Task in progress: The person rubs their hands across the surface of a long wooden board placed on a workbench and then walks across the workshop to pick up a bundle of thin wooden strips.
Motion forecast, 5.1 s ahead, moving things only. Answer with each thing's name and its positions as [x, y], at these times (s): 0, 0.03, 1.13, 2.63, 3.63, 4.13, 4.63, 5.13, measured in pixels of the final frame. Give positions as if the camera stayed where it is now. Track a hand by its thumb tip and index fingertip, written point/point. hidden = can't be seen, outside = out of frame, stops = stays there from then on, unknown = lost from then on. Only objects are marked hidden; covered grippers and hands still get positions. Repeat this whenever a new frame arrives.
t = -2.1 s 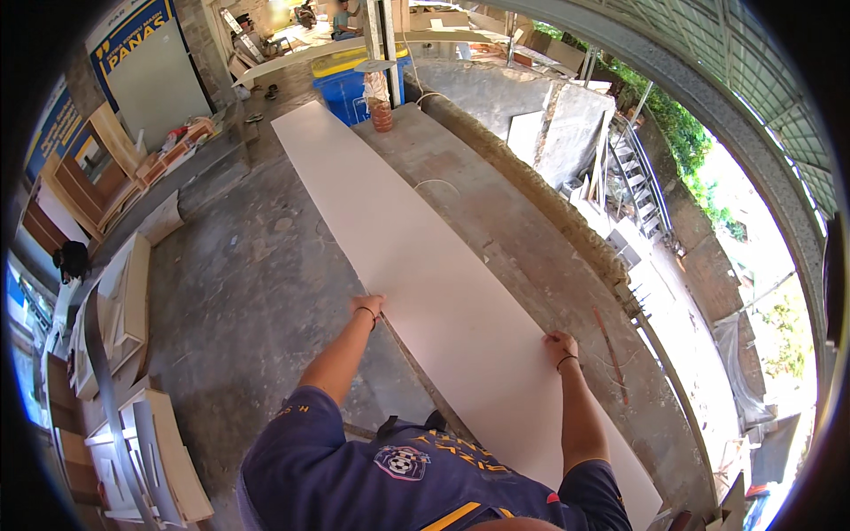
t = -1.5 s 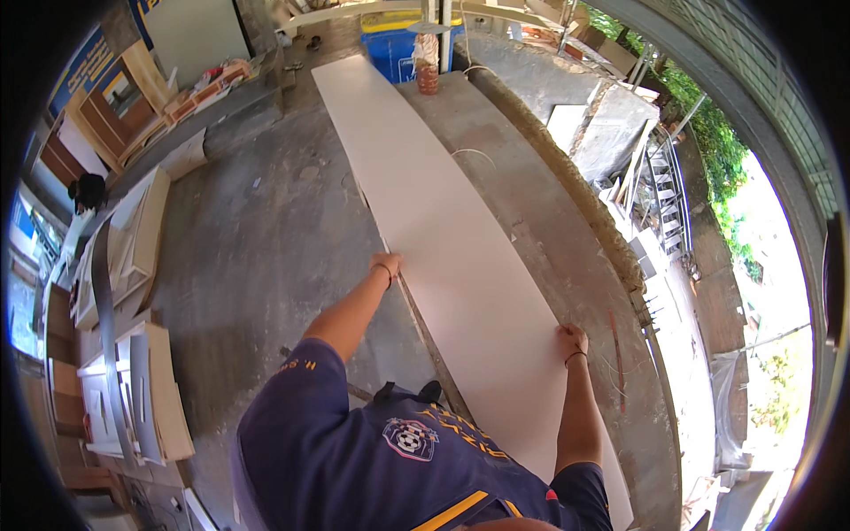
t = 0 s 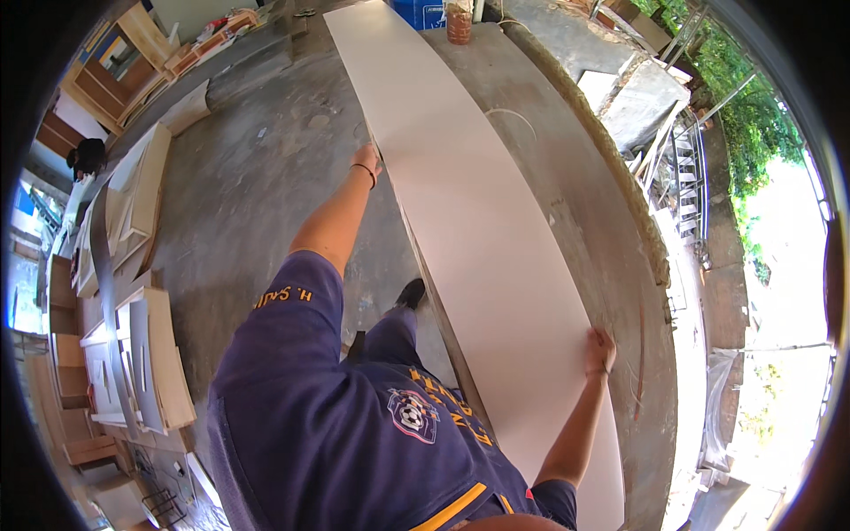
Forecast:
long white laminate sheet: [467, 219] [463, 215] [441, 175] [453, 176] [454, 186] stops
left hand: [369, 143]/[370, 146] [366, 136]/[367, 140] [373, 110]/[370, 116] [401, 174]/[391, 176] [400, 187]/[394, 191] [409, 212]/[411, 213] [408, 215]/[409, 222] [410, 219]/[410, 223]
right hand: [591, 329]/[591, 330] [591, 333]/[591, 333] [590, 348]/[590, 351] [587, 329]/[586, 332] stops

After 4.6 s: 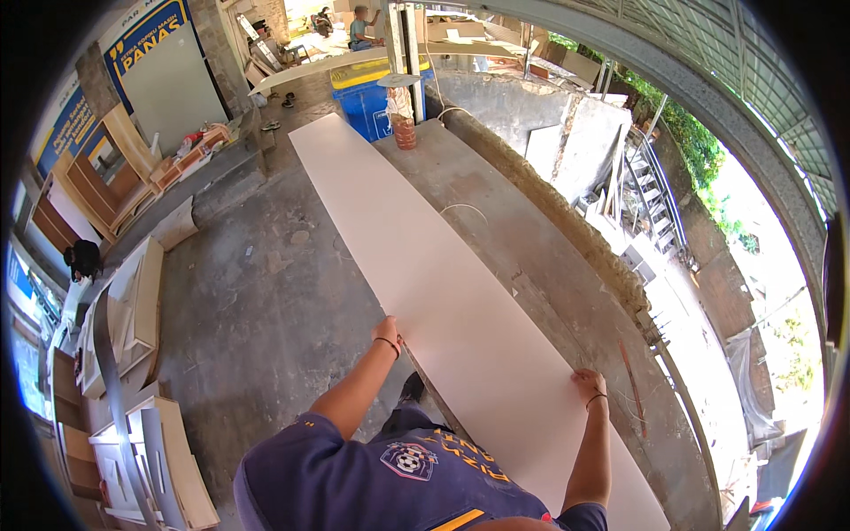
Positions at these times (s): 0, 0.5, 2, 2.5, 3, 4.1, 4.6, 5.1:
left hand: [394, 317]/[396, 323] [396, 321]/[397, 324] [406, 335]/[406, 338] [411, 340]/[411, 343] [419, 353]/[417, 356] stops

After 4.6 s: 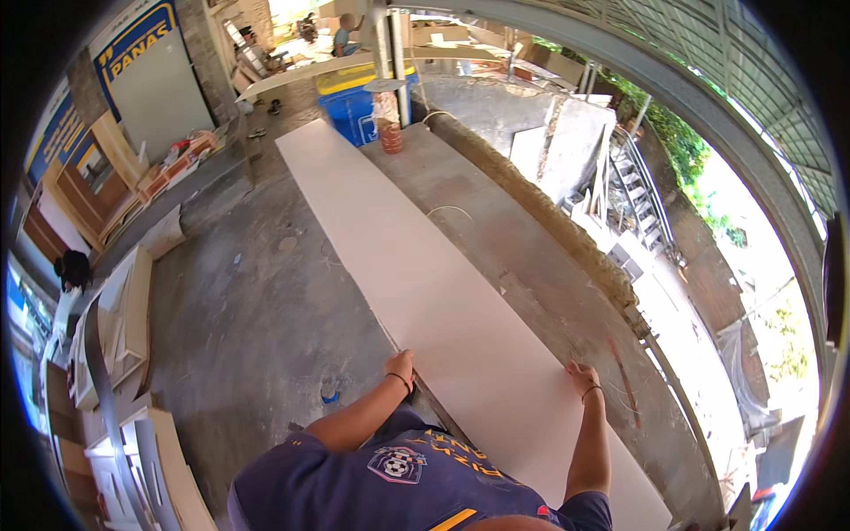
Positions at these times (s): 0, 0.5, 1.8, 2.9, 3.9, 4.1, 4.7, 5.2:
long white laminate sheet: [422, 289] [417, 285] [419, 286] [427, 287] [488, 371] [501, 381] [503, 383] [509, 384]
left hand: [411, 352]/[410, 355] [411, 352]/[410, 355] [413, 350]/[411, 351] [412, 348]/[413, 351] [457, 419]/[451, 413] [470, 433]/[459, 426] [483, 437]/[467, 431] [490, 439]/[470, 429]
right hand: [571, 364]/[570, 370] [567, 371]/[567, 371] [566, 371]/[566, 370] [571, 376]/[570, 375] [589, 422]/[601, 400] [590, 425]/[603, 401] [585, 424]/[599, 401] [581, 424]/[594, 402]

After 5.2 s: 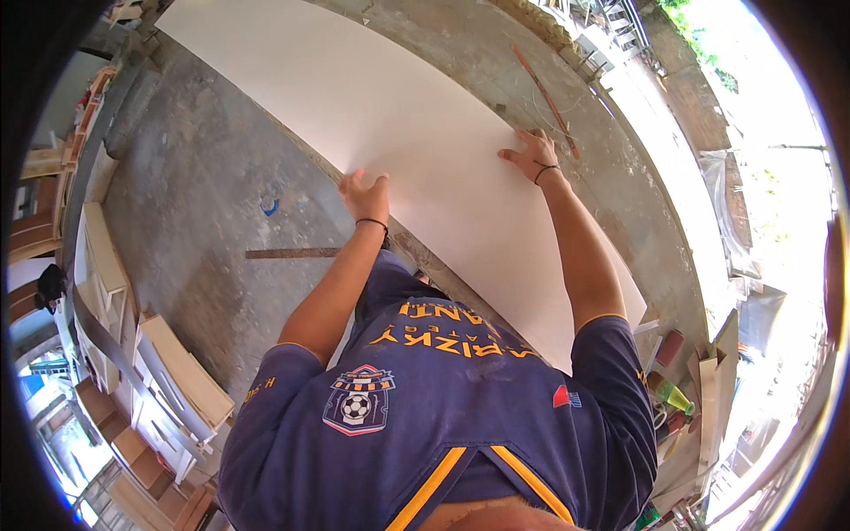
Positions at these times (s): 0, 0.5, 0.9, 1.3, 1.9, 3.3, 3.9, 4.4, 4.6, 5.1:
long white laminate sheet: [385, 106] [400, 124] [419, 144] [417, 143] [399, 132] [421, 155] [377, 126] stops
left hand: [383, 176]/[361, 170] [381, 197]/[374, 194] [401, 221]/[398, 220] [401, 218]/[397, 218] [407, 217]/[391, 222] [407, 210]/[390, 219] [405, 207]/[387, 215] [406, 207]/[387, 216] [407, 206]/[386, 216] [480, 259]/[503, 220]
right hand: [502, 156]/[518, 132] [518, 168]/[532, 150] [562, 208]/[571, 194] [559, 205]/[568, 194] [562, 205]/[572, 194] [530, 201]/[548, 186] [444, 231]/[461, 195] [523, 229]/[554, 205] [566, 235]/[599, 221] [562, 254]/[593, 247]

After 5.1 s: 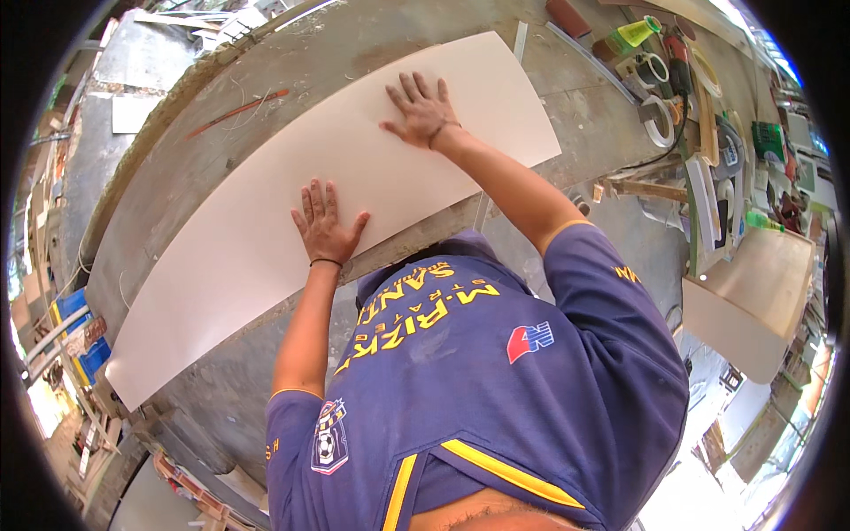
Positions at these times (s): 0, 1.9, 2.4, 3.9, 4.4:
right hand: [387, 124]/[393, 86] [454, 141]/[470, 102] [346, 136]/[362, 93] [347, 117]/[383, 87] [172, 299]/[156, 273]

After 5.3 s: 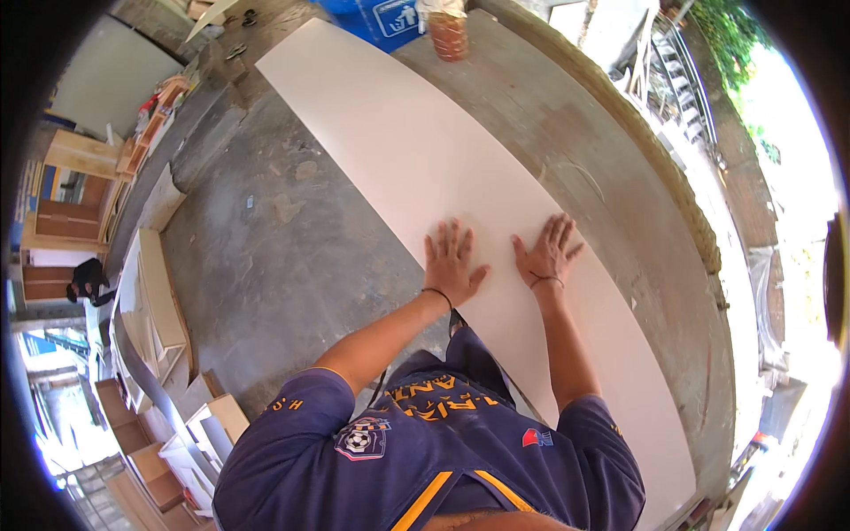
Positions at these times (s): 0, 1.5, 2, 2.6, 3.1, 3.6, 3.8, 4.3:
left hand: [486, 267]/[469, 230] [356, 171]/[350, 179] [370, 149]/[375, 122] [357, 115]/[348, 91] [371, 131]/[380, 102] [317, 56]/[314, 46] [299, 49]/[293, 59] [291, 52]/[289, 58]
right hand: [524, 241]/[563, 221] [453, 139]/[478, 128] [557, 276]/[586, 299] [598, 319]/[618, 343] [438, 143]/[483, 143] [425, 137]/[466, 133] [414, 129]/[453, 128] [336, 60]/[363, 46]

